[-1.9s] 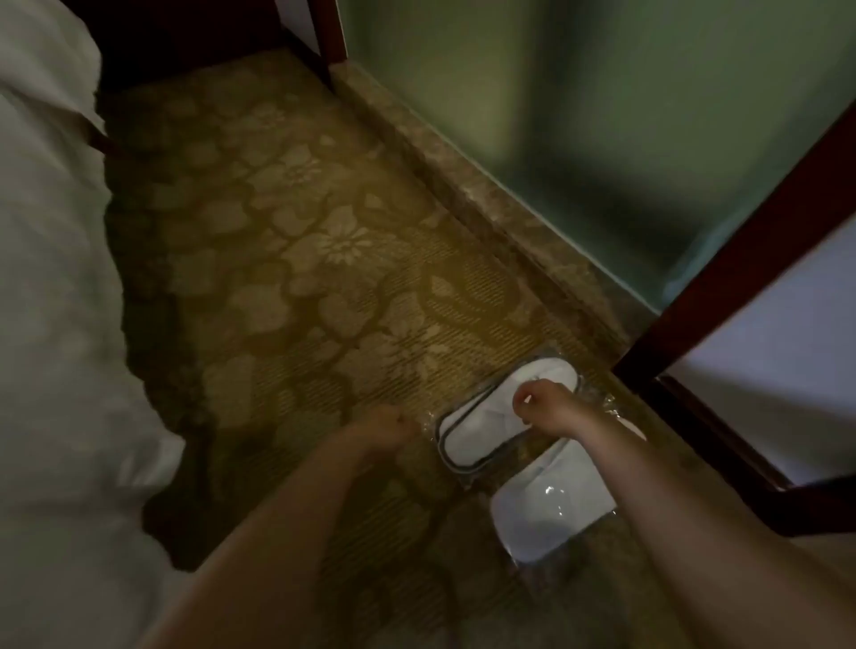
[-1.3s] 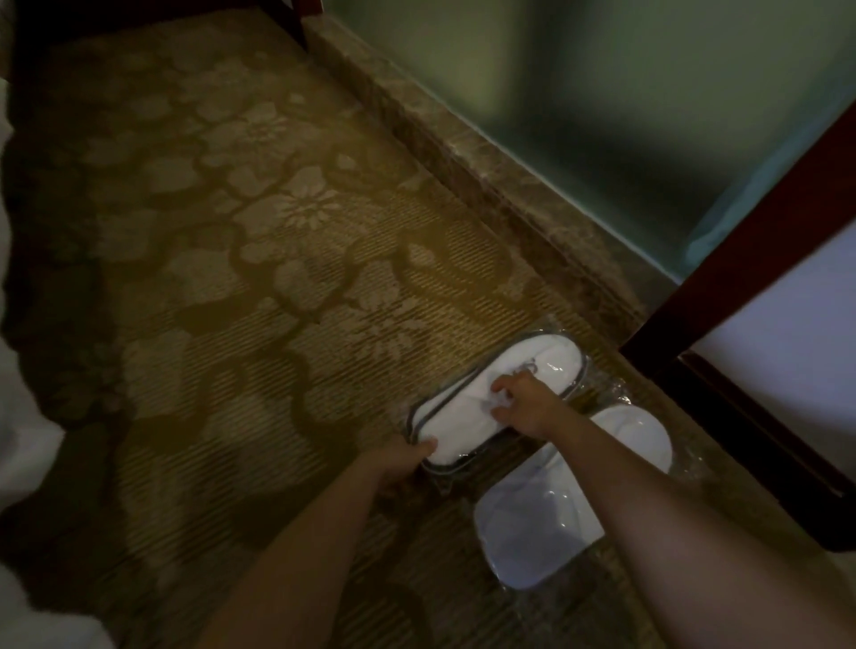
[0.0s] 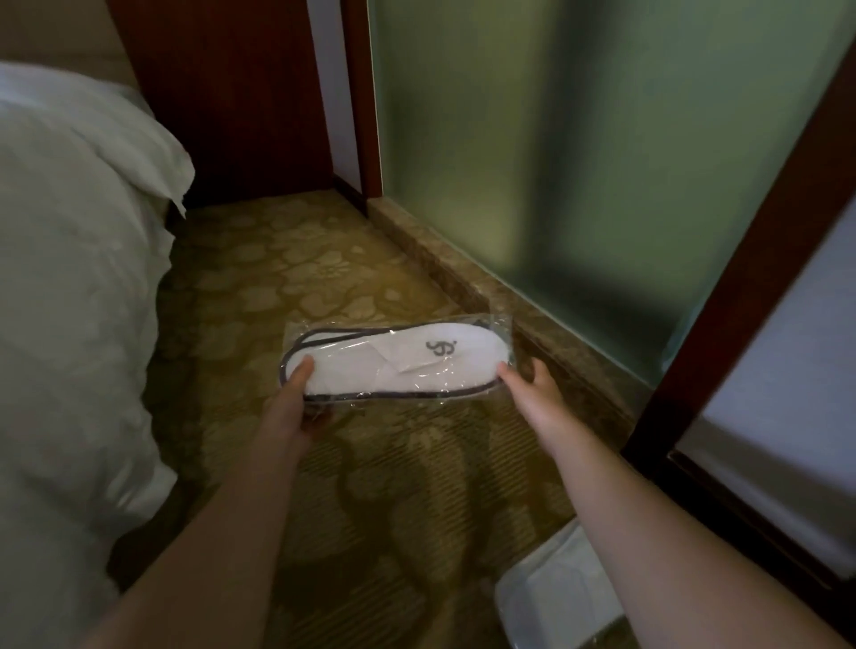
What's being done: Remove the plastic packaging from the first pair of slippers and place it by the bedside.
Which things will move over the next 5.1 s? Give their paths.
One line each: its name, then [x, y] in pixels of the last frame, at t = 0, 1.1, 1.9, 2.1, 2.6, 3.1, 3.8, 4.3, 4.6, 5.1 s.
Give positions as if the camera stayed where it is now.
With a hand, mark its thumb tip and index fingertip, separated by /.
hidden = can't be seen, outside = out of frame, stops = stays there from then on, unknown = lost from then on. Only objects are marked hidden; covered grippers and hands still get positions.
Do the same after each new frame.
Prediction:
dark-trimmed white slipper: [399, 361] [361, 335] [354, 351] [350, 355] [322, 365] [327, 369] [341, 372] [344, 374] [352, 372] [349, 369]
dark-trimmed white slipper: [374, 341] hidden hidden hidden hidden hidden [362, 384] [359, 389] [368, 390] hidden
clear plastic wrapper: [399, 361] [361, 335] [351, 351] [347, 355] [330, 365] [327, 369] [341, 373] stops
left hand: [319, 361]/[312, 375] [408, 341]/[391, 354] [407, 353]/[383, 366] [402, 359]/[377, 371] [368, 368]/[354, 382] [371, 377]/[355, 386] [369, 369]/[374, 384] [371, 377]/[371, 388] stops
right hand: [499, 362]/[530, 355] [453, 342]/[467, 331] [435, 389]/[440, 378] [437, 378]/[443, 380] [478, 360]/[479, 373] [487, 362]/[492, 376] [480, 392]/[480, 379] [459, 369]/[456, 374] [446, 370]/[449, 380] [435, 380]/[445, 379]

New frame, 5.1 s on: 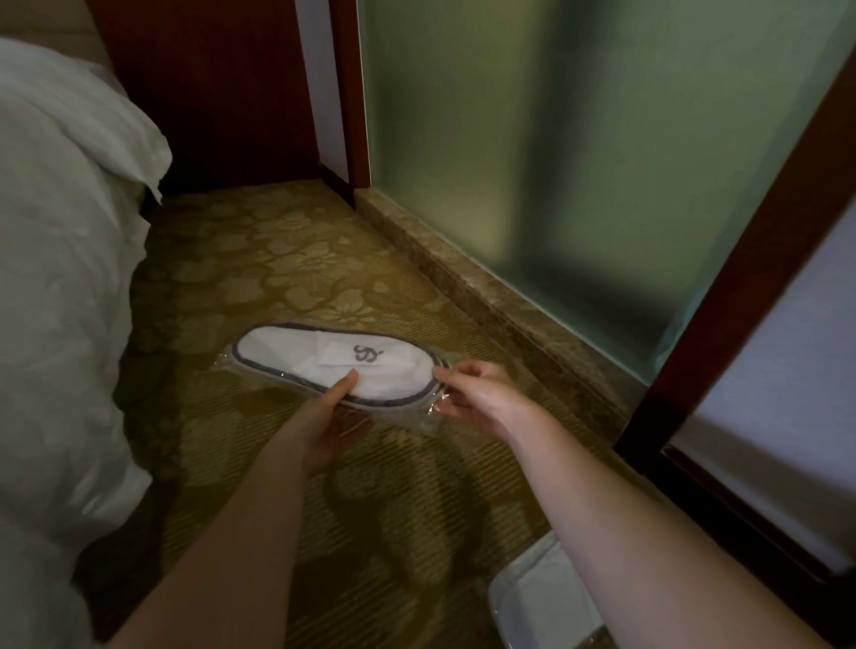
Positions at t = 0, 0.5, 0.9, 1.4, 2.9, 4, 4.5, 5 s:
dark-trimmed white slipper: [337, 364] [331, 368] [358, 363] [427, 351] [582, 370] [552, 371] [533, 380] [471, 381]
dark-trimmed white slipper: hidden hidden hidden hidden [570, 388] [539, 386] [523, 396] [464, 409]
clear plastic wrapper: [332, 371] [308, 369] [315, 362] [369, 346] [367, 391] hidden [493, 463] [493, 463]
left hand: [362, 375]/[366, 381] [317, 365]/[314, 381] [329, 357]/[332, 366] [353, 344]/[358, 356] [323, 401]/[323, 404] unknown
right hand: [428, 375]/[439, 374] [439, 366]/[441, 356] [452, 351]/[460, 349] [522, 342]/[527, 347] [653, 404]/[661, 427] [588, 413]/[611, 419] [593, 405]/[607, 410] [575, 378]/[565, 383]

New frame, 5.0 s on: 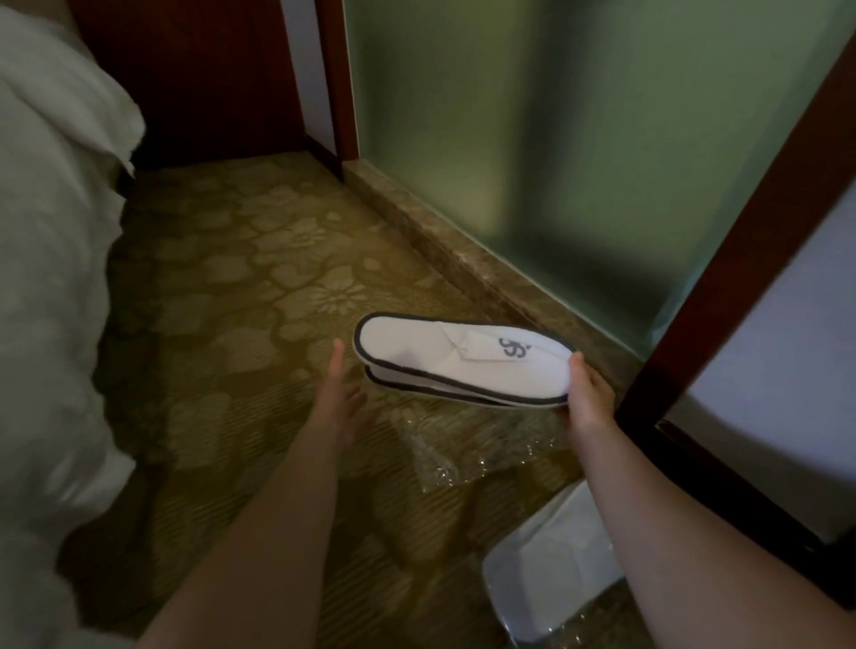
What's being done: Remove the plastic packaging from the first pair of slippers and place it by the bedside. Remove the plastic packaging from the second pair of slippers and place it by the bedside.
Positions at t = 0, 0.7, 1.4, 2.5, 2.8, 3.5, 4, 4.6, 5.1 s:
dark-trimmed white slipper: [465, 359] [395, 365] [380, 376] [355, 452] [351, 449] [256, 464] [244, 489] [265, 483] [265, 483]
dark-trimmed white slipper: [457, 388] [385, 334] hidden [270, 426] [271, 496] [249, 562] [249, 562] [246, 568] [280, 559]
left hand: [341, 336]/[345, 368] [305, 356]/[293, 368] [265, 362]/[288, 385] [195, 452]/[197, 460] [200, 510]/[202, 511] [159, 593]/[157, 605] [160, 597]/[153, 613] [155, 615]/[139, 621] [243, 548]/[217, 541]
right hand: [572, 355]/[562, 359] [493, 354]/[514, 346] [480, 359]/[474, 356] [447, 407]/[439, 397] [438, 425]/[438, 414] [336, 432]/[344, 414] [328, 461]/[333, 436] [343, 449]/[346, 438] [371, 461]/[373, 463]

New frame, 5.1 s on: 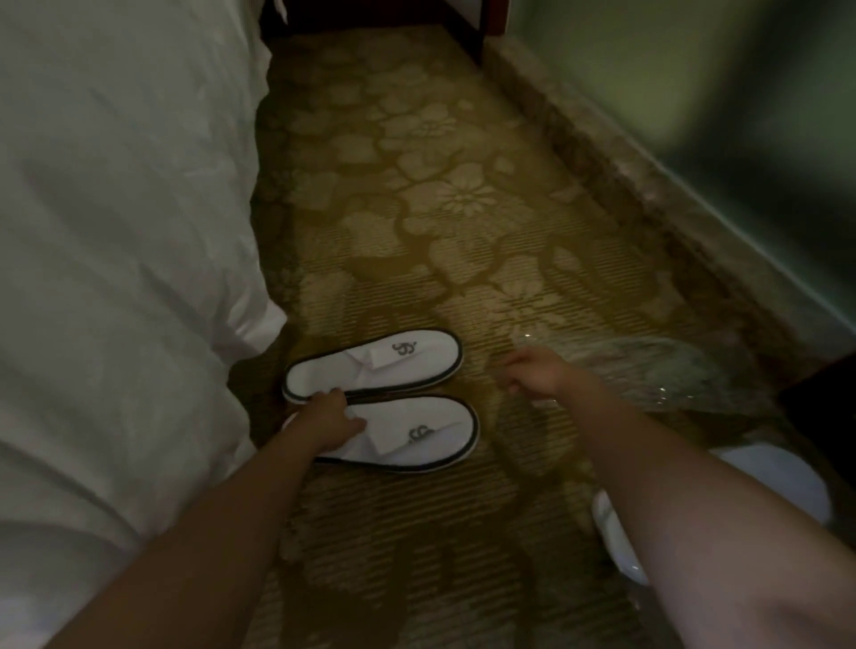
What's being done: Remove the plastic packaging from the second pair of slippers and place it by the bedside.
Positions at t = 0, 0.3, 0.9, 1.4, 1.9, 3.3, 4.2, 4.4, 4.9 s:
all-white slipper with folded strap: [709, 511] [709, 511] [709, 511] [703, 518] [673, 525] [513, 328] [492, 328] [502, 329] [489, 345]
clear plastic wrapper: [709, 515] [709, 515] [709, 515] [692, 524] [663, 531] [512, 332] [507, 330] [517, 328] [503, 339]
left hand: [368, 418]/[342, 406] [462, 359]/[440, 360] [724, 401]/[687, 390] [638, 461]/[612, 443] [679, 520]/[636, 472] [548, 246]/[495, 264] [520, 267]/[479, 291] [531, 270]/[496, 289] [532, 293]/[486, 306]
right hand: [497, 370]/[496, 373] [601, 368]/[596, 368] [784, 430]/[776, 433] [787, 460]/[810, 454] [772, 486]/[784, 484] [680, 238]/[678, 209] [677, 223]/[663, 234] [708, 234]/[689, 242] [691, 239]/[686, 235]

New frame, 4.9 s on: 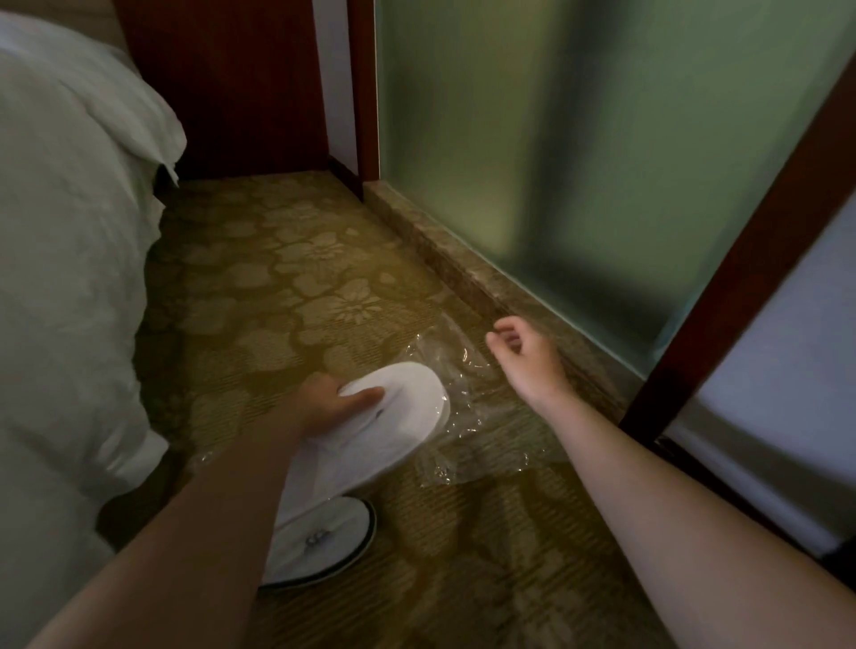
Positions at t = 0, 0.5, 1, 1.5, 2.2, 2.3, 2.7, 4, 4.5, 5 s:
all-white slipper with folded strap: [358, 435] [383, 430] [372, 430] [376, 428] [441, 356] [444, 356] [496, 371] [649, 356] [650, 349] [612, 379]
all-white slipper with flower logo: hidden hidden hidden hidden hidden hidden hidden [625, 376] [621, 366] [591, 401]
clear plastic wrapper: [372, 428] [393, 426] [383, 430] [379, 433] [437, 361] [439, 362] [455, 371] [433, 373] [523, 419] [547, 511]
left hand: [386, 386]/[360, 402] [409, 378]/[384, 408] [391, 372]/[372, 406] [398, 374]/[381, 393] [368, 352]/[342, 368] [358, 349]/[346, 357] [352, 364]/[352, 366] [339, 382]/[343, 383] [453, 449]/[440, 426] [492, 537]/[466, 491]
right hand: [488, 333]/[490, 328] [506, 351]/[500, 337] [492, 334]/[484, 333] [442, 379]/[446, 381] [542, 359]/[539, 361] [544, 363]/[544, 364] [603, 360]/[595, 375] [707, 398]/[706, 418] [686, 397]/[689, 411] [654, 411]/[662, 422]

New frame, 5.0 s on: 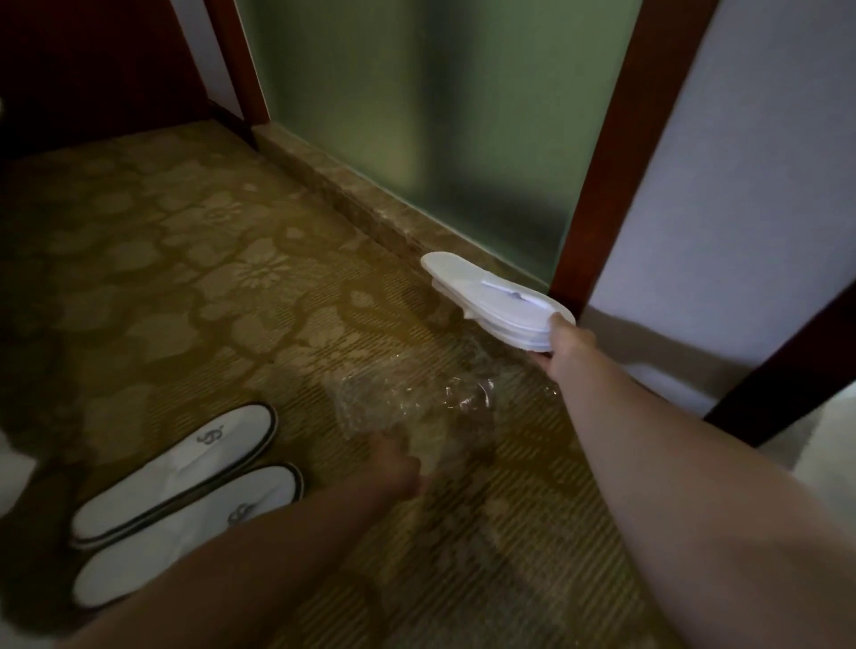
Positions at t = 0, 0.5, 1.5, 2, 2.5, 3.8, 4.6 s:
all-white slipper with folded strap: [498, 296] [470, 327] [366, 398] [336, 398] outside hidden hidden
all-white slipper with flower logo: [492, 321] [476, 353] hidden hidden outside hidden hidden
left hand: [411, 471]/[385, 434] [397, 422]/[393, 436] [366, 366]/[360, 368] [324, 352]/[314, 372] outside unknown
right hand: [548, 320]/[561, 329] [529, 314]/[544, 327] [420, 317]/[428, 321] [361, 360]/[377, 360] [57, 274]/[72, 276] unknown

